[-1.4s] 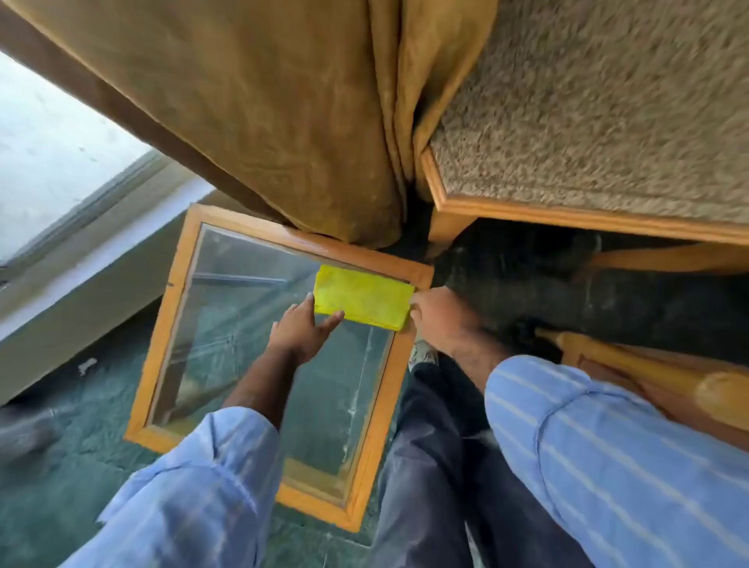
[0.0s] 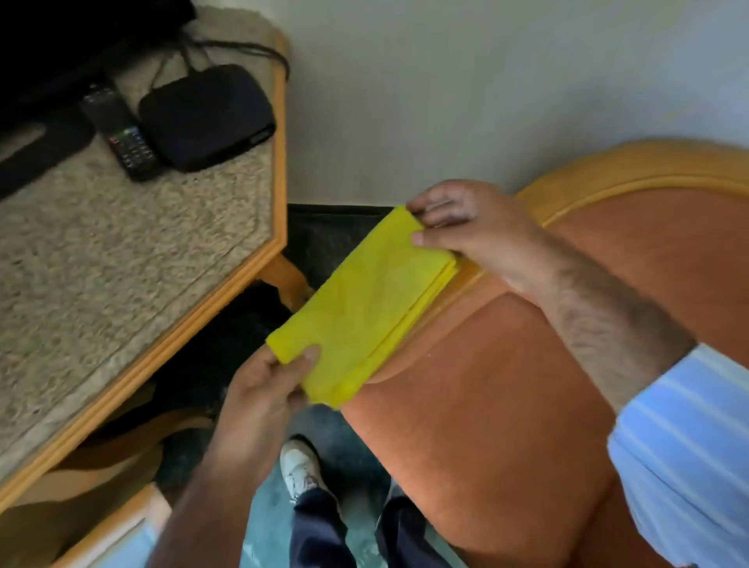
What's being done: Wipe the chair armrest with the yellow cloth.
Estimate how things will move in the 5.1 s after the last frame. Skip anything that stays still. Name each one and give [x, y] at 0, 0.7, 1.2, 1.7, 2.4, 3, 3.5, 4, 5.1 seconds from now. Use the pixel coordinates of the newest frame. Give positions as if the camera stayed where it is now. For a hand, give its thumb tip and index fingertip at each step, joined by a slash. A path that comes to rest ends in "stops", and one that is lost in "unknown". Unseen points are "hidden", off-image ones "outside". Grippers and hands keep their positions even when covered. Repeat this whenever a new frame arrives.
folded yellow cloth: [363, 307] [427, 307] [474, 253] [342, 378] [426, 301] [459, 273] [467, 271] [739, 479] outside
left hand: [308, 351]/[318, 329] [400, 342]/[383, 293] [499, 276]/[500, 229] [350, 410]/[357, 366] [493, 279]/[497, 235] [455, 228]/[439, 203] [517, 231]/[510, 217] outside outside
right hand: [417, 246]/[409, 214] [499, 228]/[515, 195] [538, 192]/[540, 163] [537, 192]/[541, 160] [541, 193]/[542, 163] [549, 201]/[575, 172] [453, 303]/[458, 301] outside outside

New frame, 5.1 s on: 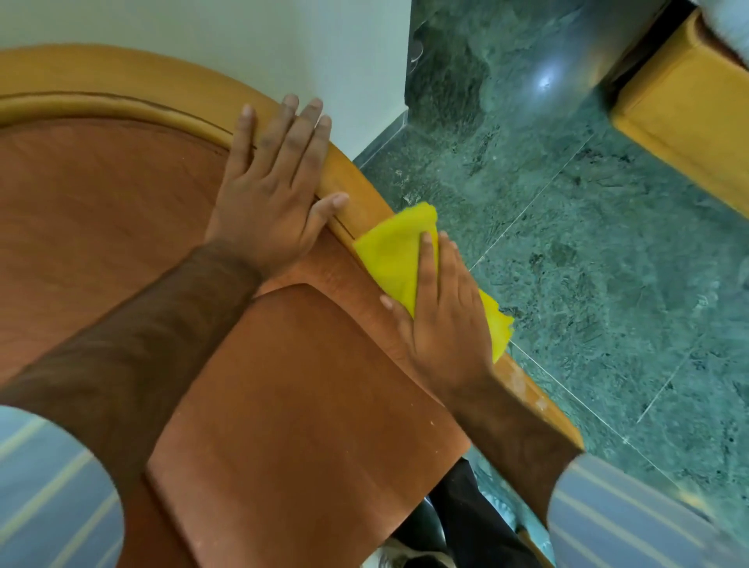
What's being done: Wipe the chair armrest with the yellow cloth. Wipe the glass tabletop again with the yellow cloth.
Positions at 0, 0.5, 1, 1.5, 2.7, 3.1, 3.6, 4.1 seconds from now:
folded yellow cloth: [431, 281] [493, 358] [476, 342] [415, 269] outside outside outside outside
left hand: [339, 188]/[315, 116] [338, 184]/[315, 113] [340, 185]/[315, 114] [358, 180]/[327, 164] outside outside outside outside
right hand: [381, 286]/[425, 233] [476, 388]/[494, 330] [425, 334]/[458, 287] [435, 278]/[471, 241] outside outside outside outside

